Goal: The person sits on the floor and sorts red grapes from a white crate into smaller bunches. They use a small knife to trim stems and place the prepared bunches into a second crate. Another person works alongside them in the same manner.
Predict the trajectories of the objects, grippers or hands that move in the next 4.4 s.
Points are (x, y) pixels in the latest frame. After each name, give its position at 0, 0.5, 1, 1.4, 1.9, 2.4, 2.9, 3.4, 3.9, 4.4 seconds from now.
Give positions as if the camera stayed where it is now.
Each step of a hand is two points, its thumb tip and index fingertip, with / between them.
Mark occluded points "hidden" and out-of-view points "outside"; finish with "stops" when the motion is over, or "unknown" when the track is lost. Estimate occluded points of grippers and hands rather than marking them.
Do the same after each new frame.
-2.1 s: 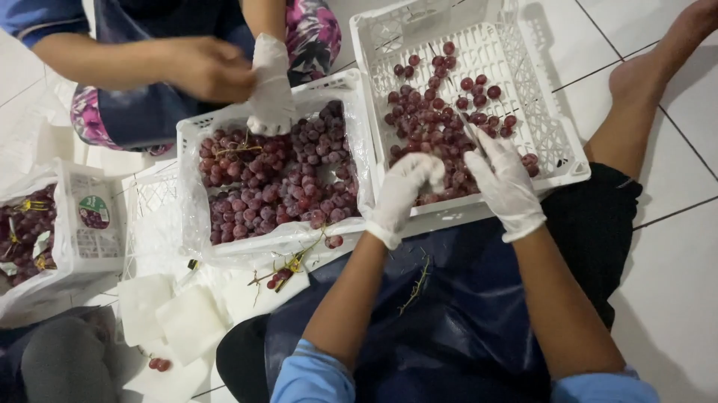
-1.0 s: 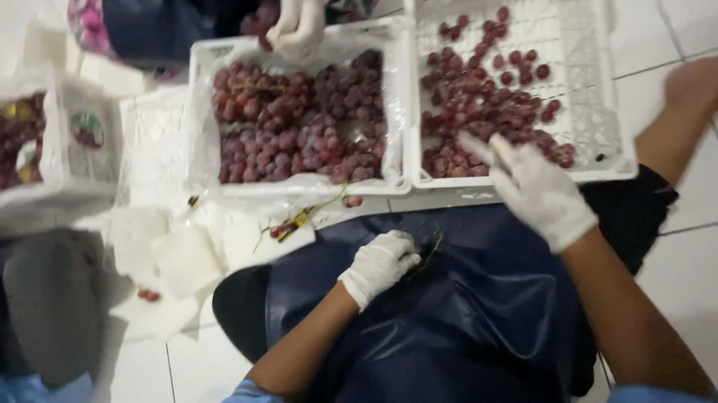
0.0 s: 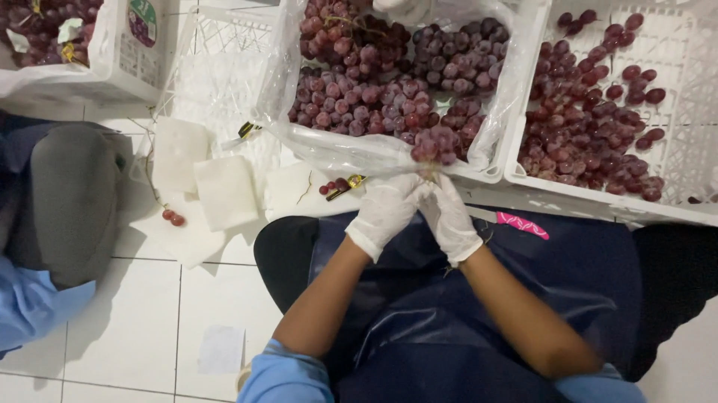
red grape bunch with long stem: (434, 148) (442, 150) (451, 141) (458, 135) stops
pair of red grapes: (441, 178) (448, 181) (480, 202) (487, 212) (519, 216) hidden hidden hidden hidden hidden
left hand: (431, 188)/(420, 194) (430, 191)/(423, 193) (447, 177)/(458, 164) (519, 217)/(502, 188) (505, 219)/(501, 219) (563, 140)/(558, 141) (569, 183)/(582, 119) (564, 177)/(595, 133) (581, 180)/(601, 145) (561, 210)/(572, 152)
right hand: (429, 186)/(432, 170) (441, 172)/(446, 167) (458, 203)/(462, 192) (507, 200)/(501, 191) (496, 214)/(507, 193) (555, 159)/(564, 143) (541, 168)/(546, 159) (548, 184)/(560, 192) (538, 232)/(547, 217) (558, 219)/(586, 189)

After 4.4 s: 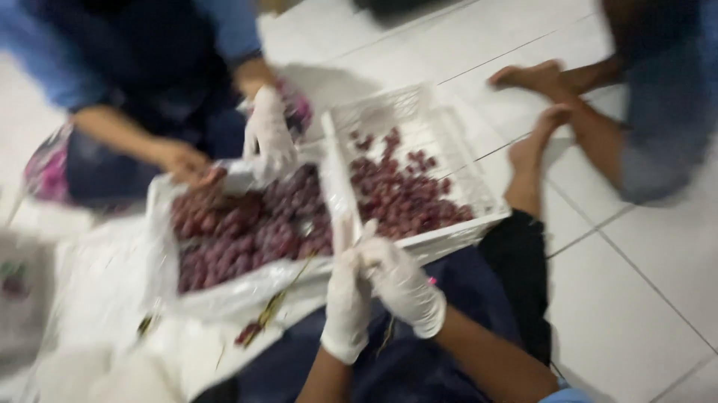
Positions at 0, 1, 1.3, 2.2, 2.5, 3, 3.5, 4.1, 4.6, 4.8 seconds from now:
red grape bunch with long stem: (314, 234) (314, 234) (314, 234) (314, 234) (314, 234) (308, 228) (328, 231) (366, 279) (393, 321) (399, 326)
left hand: (353, 254)/(348, 219) (421, 279)/(402, 253) (414, 264)/(409, 261) (406, 271)/(386, 250) (399, 284)/(397, 276) (305, 229)/(301, 231) (300, 201)/(308, 205) (364, 274)/(364, 271) (395, 323)/(389, 324) (401, 324)/(393, 326)
right hand: (380, 260)/(381, 234) (431, 223)/(373, 192) (427, 234)/(385, 190) (395, 278)/(389, 232) (406, 272)/(370, 233) (369, 240)/(358, 227) (357, 227)/(348, 203) (376, 279)/(383, 278) (395, 332)/(402, 331) (397, 327)/(401, 331)

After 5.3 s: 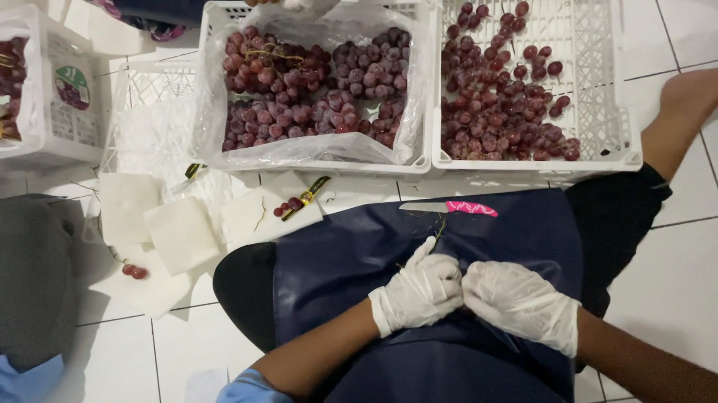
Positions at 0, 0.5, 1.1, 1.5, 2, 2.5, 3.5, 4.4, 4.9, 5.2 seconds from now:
red grape bunch with long stem: (461, 291) (433, 229) (433, 198) (433, 212) (440, 216) (444, 209) (447, 207) (457, 200) (459, 214) (460, 219)
left hand: (463, 299)/(455, 296) (436, 234)/(434, 232) (421, 188)/(421, 183) (437, 198)/(436, 190) (450, 195)/(440, 206) (450, 198)/(450, 196) (463, 179)/(457, 167) (453, 168)/(450, 161) (460, 182)/(466, 164) (467, 201)/(462, 181)
right hand: (466, 294)/(475, 296) (475, 206)/(469, 204) (456, 174)/(449, 138) (436, 207)/(443, 198) (446, 205)/(458, 206) (451, 194)/(466, 195) (475, 179)/(473, 169) (470, 191)/(455, 171) (467, 201)/(461, 193) (459, 202)/(455, 204)

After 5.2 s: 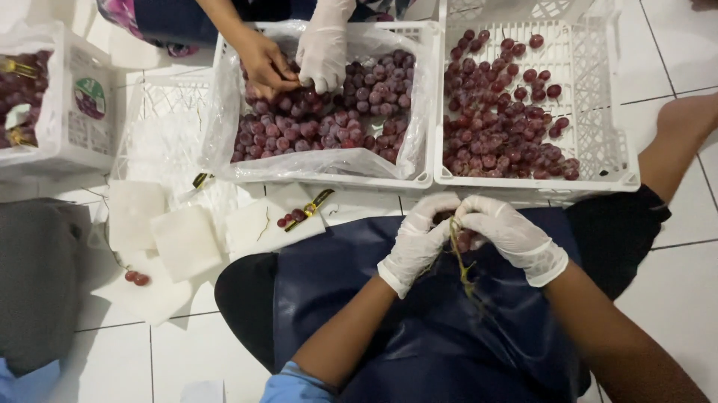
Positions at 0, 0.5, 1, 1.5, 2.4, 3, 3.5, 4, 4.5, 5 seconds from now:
red grape bunch with long stem: (460, 235) (471, 254) (469, 245) (452, 228) (465, 256) (456, 277) (453, 247) (448, 206) (441, 213) (451, 215)
left hand: (467, 217)/(462, 198) (467, 240)/(467, 237) (470, 240)/(462, 237) (449, 208)/(448, 216) (455, 248)/(452, 243) (457, 258)/(450, 262) (469, 229)/(460, 239) (419, 160)/(426, 172) (422, 162)/(423, 171) (462, 209)/(462, 197)
right hand: (458, 219)/(455, 220) (466, 239)/(478, 231) (467, 235)/(466, 228) (520, 201)/(511, 201) (450, 256)/(449, 240) (456, 269)/(453, 266) (466, 233)/(465, 232) (490, 149)/(494, 135) (437, 215)/(438, 179) (458, 206)/(454, 202)

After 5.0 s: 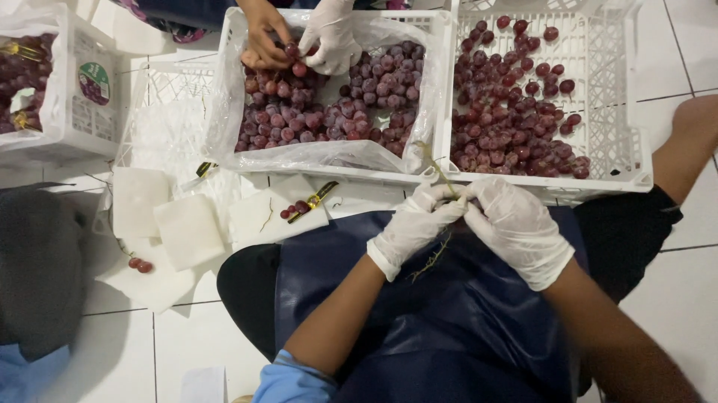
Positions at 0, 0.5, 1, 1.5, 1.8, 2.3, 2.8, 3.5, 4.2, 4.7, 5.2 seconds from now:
small knife with pink handle: (473, 213) (473, 213) (473, 213) (473, 213) (473, 213) (473, 213) (473, 213) (473, 213) hidden hidden (457, 207)
red grape bunch with long stem: (460, 213) (463, 203) (462, 174) (436, 190) (419, 257) (445, 312) (437, 239) (406, 246) (433, 217) (427, 214) (412, 187)
left hand: (472, 206)/(472, 194) (473, 180)/(471, 180) (460, 158)/(456, 159) (431, 181)/(431, 178) (424, 245)/(425, 244) (442, 314)/(434, 326) (440, 234)/(441, 229) (406, 222)/(410, 224) (398, 194)/(408, 193) (414, 210)/(418, 210) (408, 189)/(402, 192)
right hand: (467, 203)/(464, 200) (470, 183)/(474, 180) (465, 159)/(461, 155) (438, 178)/(435, 175) (433, 250)/(428, 238) (444, 314)/(441, 313) (462, 220)/(456, 214) (486, 168)/(476, 154) (445, 219)/(437, 193) (446, 196)/(442, 180) (471, 222)/(470, 212)

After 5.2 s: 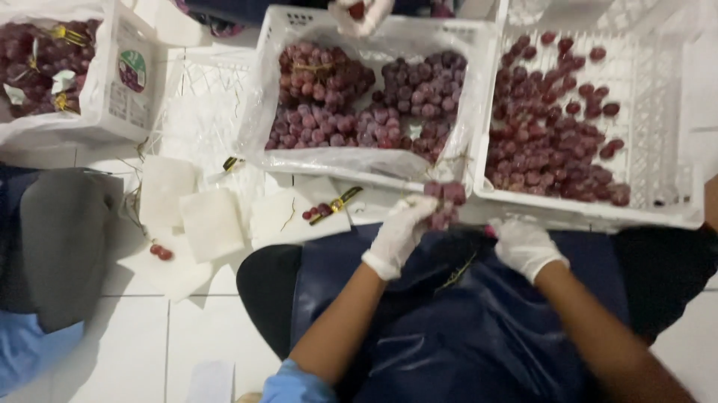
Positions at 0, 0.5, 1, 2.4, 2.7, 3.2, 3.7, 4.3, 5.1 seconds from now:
small knife with pink handle: (487, 229) (503, 233) (514, 228) (569, 227) (561, 217) (561, 234) (574, 224) (563, 225) (559, 205)
red grape bunch with long stem: (443, 205) (437, 200) (486, 207) (544, 185) (549, 183) (554, 198) (554, 190) (548, 192) (535, 190)
left hand: (439, 207)/(432, 209) (426, 193)/(425, 193) (480, 211)/(476, 205) (536, 192)/(532, 185) (543, 195)/(537, 186) (547, 202)/(540, 202) (551, 200)/(546, 192) (550, 194)/(537, 192) (529, 201)/(527, 196)
right hand: (496, 244)/(496, 234) (508, 254)/(506, 218) (514, 239)/(502, 221) (544, 215)/(544, 179) (549, 217)/(554, 179) (540, 229)/(546, 196) (555, 216)/(549, 197) (551, 215)/(544, 190) (544, 207)/(544, 186)

